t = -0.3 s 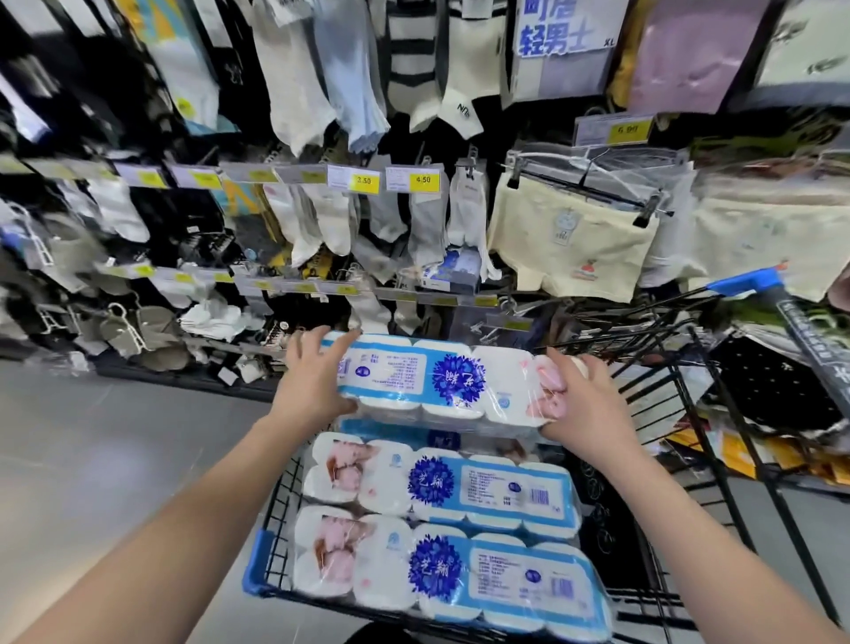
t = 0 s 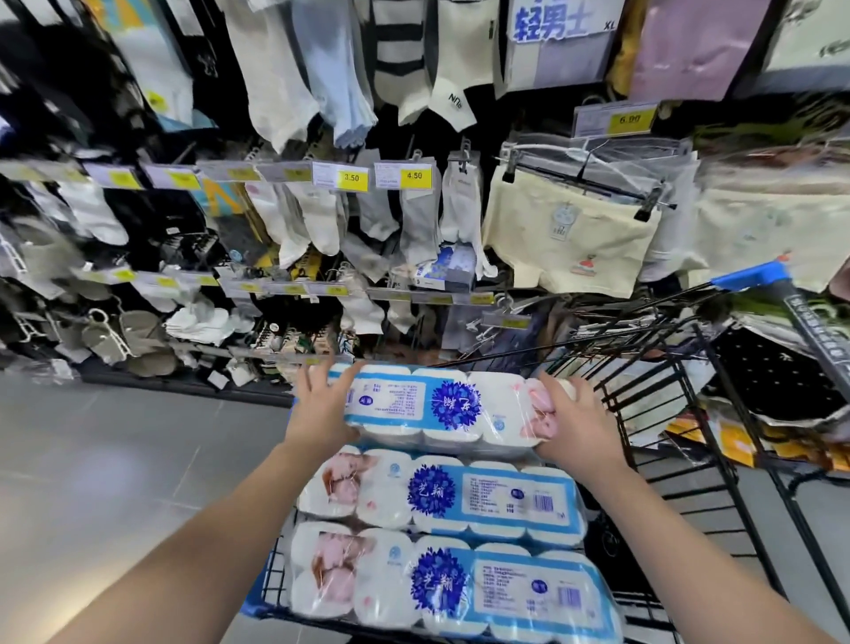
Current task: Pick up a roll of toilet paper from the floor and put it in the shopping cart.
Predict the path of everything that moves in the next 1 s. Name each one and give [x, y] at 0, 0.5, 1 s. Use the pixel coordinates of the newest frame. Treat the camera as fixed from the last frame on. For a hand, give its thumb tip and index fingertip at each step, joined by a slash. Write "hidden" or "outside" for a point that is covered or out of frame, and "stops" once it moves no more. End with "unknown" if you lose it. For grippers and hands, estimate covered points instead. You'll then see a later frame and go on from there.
blue and white toilet paper pack: [449, 404] [438, 418] [441, 421]
left hand: [362, 431]/[355, 359] [375, 438]/[367, 388] [371, 421]/[367, 382]
right hand: [532, 447]/[542, 372] [525, 445]/[530, 393] [511, 417]/[521, 378]

